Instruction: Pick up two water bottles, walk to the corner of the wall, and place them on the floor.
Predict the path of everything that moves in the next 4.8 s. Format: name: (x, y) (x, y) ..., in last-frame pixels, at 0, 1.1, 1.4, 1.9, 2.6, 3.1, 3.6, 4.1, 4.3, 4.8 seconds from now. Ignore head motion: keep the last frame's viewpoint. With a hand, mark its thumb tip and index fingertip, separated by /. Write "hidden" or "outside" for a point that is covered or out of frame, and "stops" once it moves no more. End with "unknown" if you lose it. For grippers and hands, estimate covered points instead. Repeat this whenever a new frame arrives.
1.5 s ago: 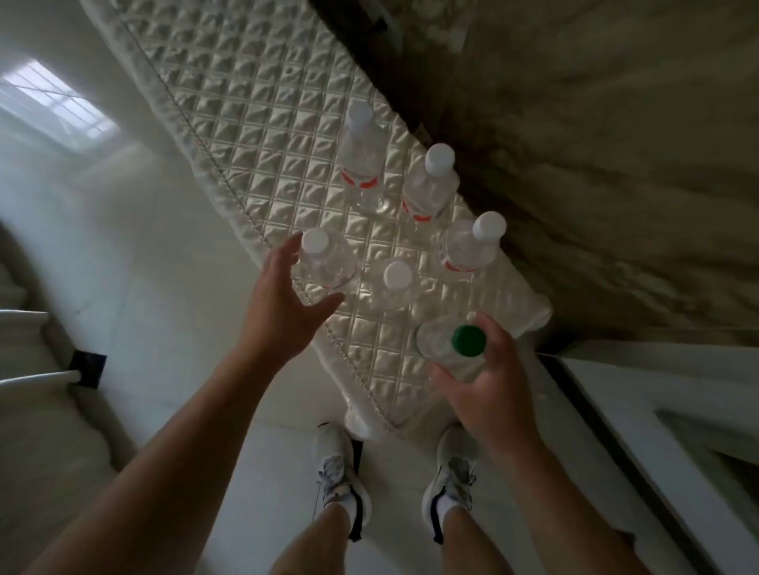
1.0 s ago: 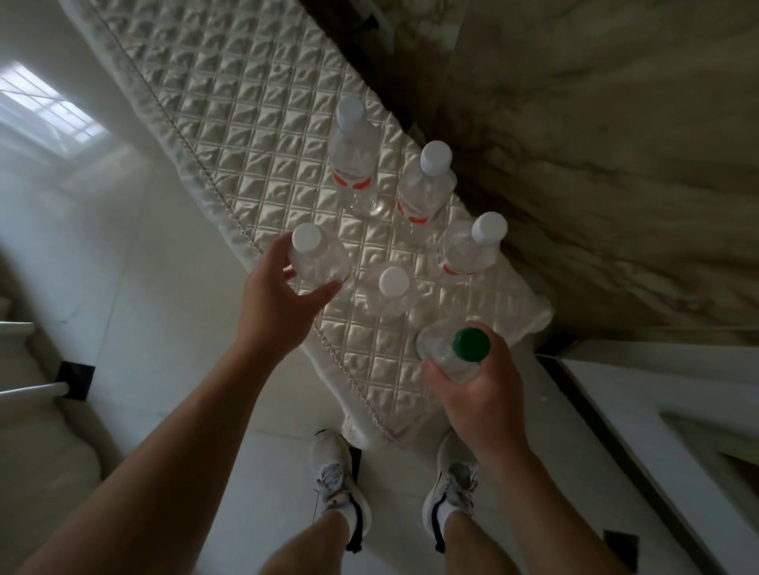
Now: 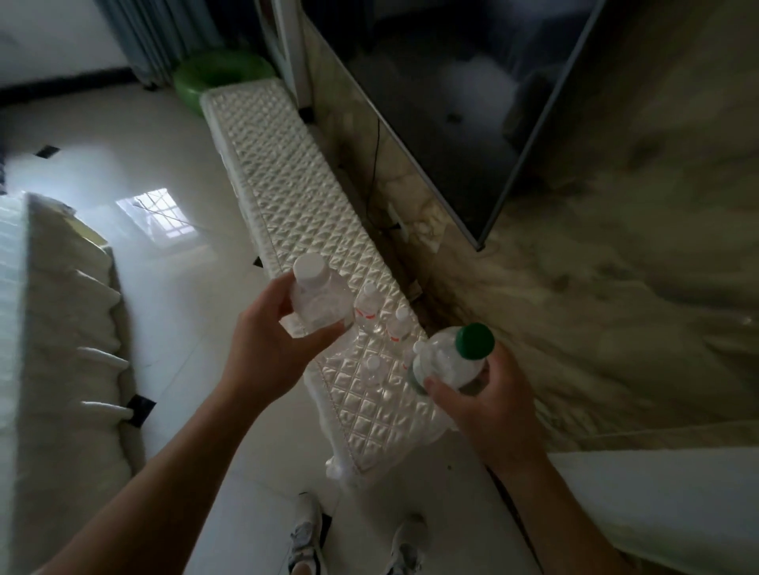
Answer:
clear water bottle with white cap: (319, 299) outside outside outside outside outside outside outside outside outside
clear water bottle with green cap: (448, 359) (68, 357) outside (33, 173) (6, 48) outside outside outside outside outside
left hand: (349, 328)/(317, 275) outside outside outside outside outside outside outside outside outside
right hand: (424, 382)/(452, 345) (36, 397)/(80, 326) outside/(11, 278) (9, 194)/(43, 156) outside/(13, 38) outside outside outside outside outside

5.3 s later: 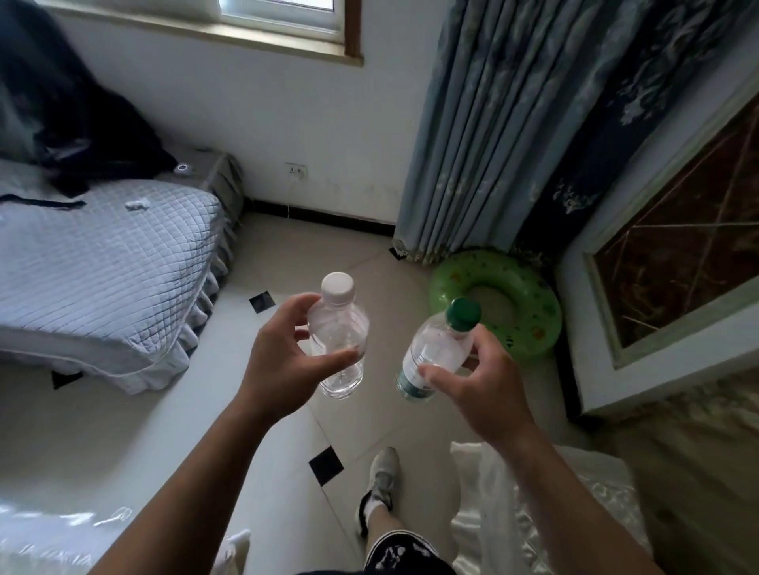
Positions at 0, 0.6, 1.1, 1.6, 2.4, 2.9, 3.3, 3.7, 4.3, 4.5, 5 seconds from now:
clear water bottle with white cap: (339, 334) (388, 40) outside outside (367, 70) (366, 167) (366, 191) (366, 197) (365, 187) stops
clear water bottle with green cap: (436, 350) (433, 127) (370, 58) (381, 49) (382, 121) (377, 193) (376, 212) stops
left hand: (363, 354)/(331, 299) (376, 177)/(355, 150) (340, 106)/(328, 85) (356, 87)/(348, 70) (362, 144)/(365, 129) (365, 210)/(365, 199) (364, 229)/(366, 219) (363, 234)/(365, 225) (365, 223)/(361, 211) (365, 205)/(359, 195) (363, 134)/(360, 127)
right hand: (422, 368)/(440, 339) (422, 182)/(432, 162) (373, 113)/(383, 101) (378, 98)/(387, 88) (380, 150)/(383, 146) (375, 210)/(378, 208) (372, 228)/(377, 228) (374, 233)/(377, 231) (375, 227)/(385, 221) (376, 212)/(386, 205) (382, 140)/(386, 133)

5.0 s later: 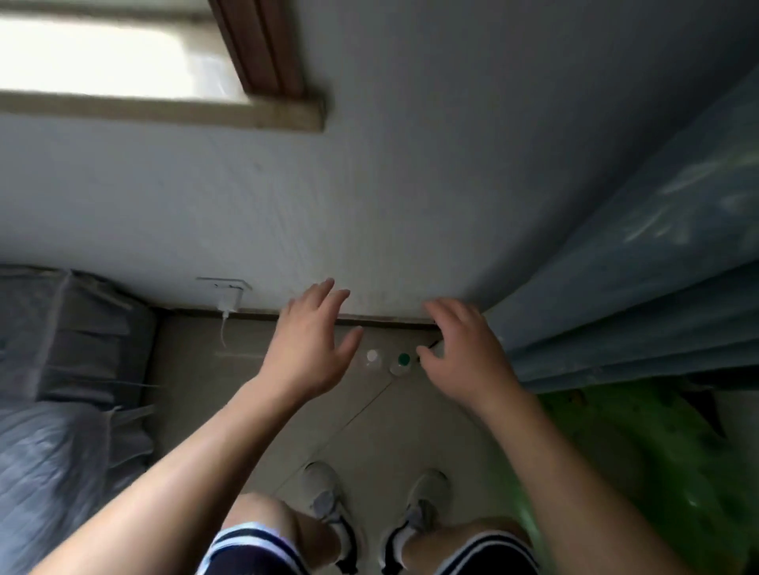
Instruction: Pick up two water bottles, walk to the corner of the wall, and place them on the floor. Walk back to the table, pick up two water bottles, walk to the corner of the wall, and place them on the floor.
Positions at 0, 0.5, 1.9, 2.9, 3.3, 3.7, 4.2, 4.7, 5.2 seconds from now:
left hand: (359, 327)/(344, 287) (347, 209)/(328, 127) unknown
right hand: (420, 343)/(427, 298) (528, 193)/(516, 147) unknown

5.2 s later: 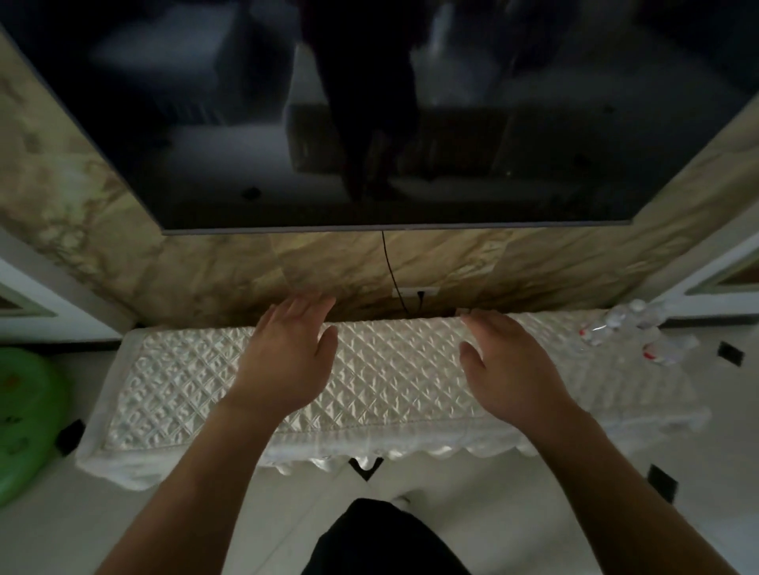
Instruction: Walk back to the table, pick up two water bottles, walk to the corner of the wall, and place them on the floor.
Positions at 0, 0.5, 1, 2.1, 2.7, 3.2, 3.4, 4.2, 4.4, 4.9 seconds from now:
white-capped water bottle with red label: (668, 350) (668, 350) (668, 350) (668, 350) (668, 350) (668, 350) (668, 350) (665, 351) (664, 350) (698, 325)
white-capped water bottle with printed label: (646, 318) (646, 318) (646, 318) (646, 318) (646, 318) (646, 318) (646, 318) (650, 315) (652, 313) (705, 288)
left hand: (332, 327)/(328, 298) (484, 331)/(464, 299) (657, 350)/(619, 317) outside/(744, 247) outside/(757, 284) (737, 330)/(691, 311) (718, 342)/(672, 321) (678, 354)/(648, 342) (679, 354)/(648, 342) (716, 332)/(680, 315)
right hand: (464, 344)/(464, 318) (607, 334)/(591, 304) outside/(755, 301) outside outside (723, 298)/(701, 277) (690, 312)/(671, 290) (651, 322)/(644, 306) (654, 320)/(645, 306) (712, 298)/(696, 280)

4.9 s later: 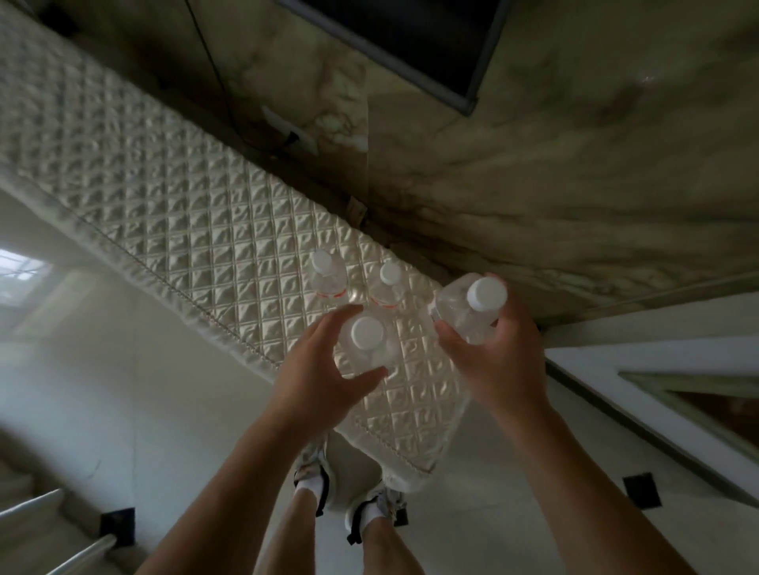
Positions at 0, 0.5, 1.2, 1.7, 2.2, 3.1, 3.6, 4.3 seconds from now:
white-capped water bottle with red label: (368, 340) (255, 345) hidden hidden hidden hidden hidden hidden
white-capped water bottle with printed label: (465, 306) (612, 323) hidden hidden hidden hidden hidden hidden
left hand: (386, 374)/(360, 306) (326, 478)/(269, 241) unknown
right hand: (434, 320)/(473, 285) (522, 372)/(618, 234) unknown

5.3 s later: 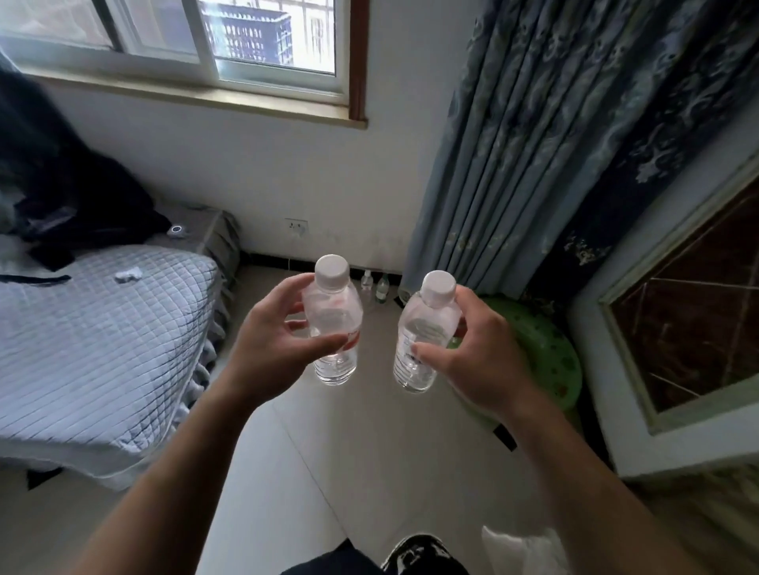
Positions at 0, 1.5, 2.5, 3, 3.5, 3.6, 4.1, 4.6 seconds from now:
white-capped water bottle with red label: (333, 320) (303, 114) (324, 224) (329, 262) (331, 274) stops
white-capped water bottle with printed label: (426, 331) (337, 126) (344, 230) (345, 268) (346, 277) stops
left hand: (349, 340)/(326, 278) (308, 119)/(304, 106) (327, 228)/(324, 219) (329, 268)/(328, 257) (331, 280)/(332, 269) (332, 280)/(332, 270) (331, 283)/(333, 271) (334, 279)/(332, 263)
right hand: (412, 347)/(428, 295) (333, 133)/(339, 117) (339, 233)/(341, 225) (341, 270)/(343, 265) (342, 280)/(345, 274) (342, 281)/(345, 275) (343, 281)/(347, 274) (344, 277)/(351, 267)

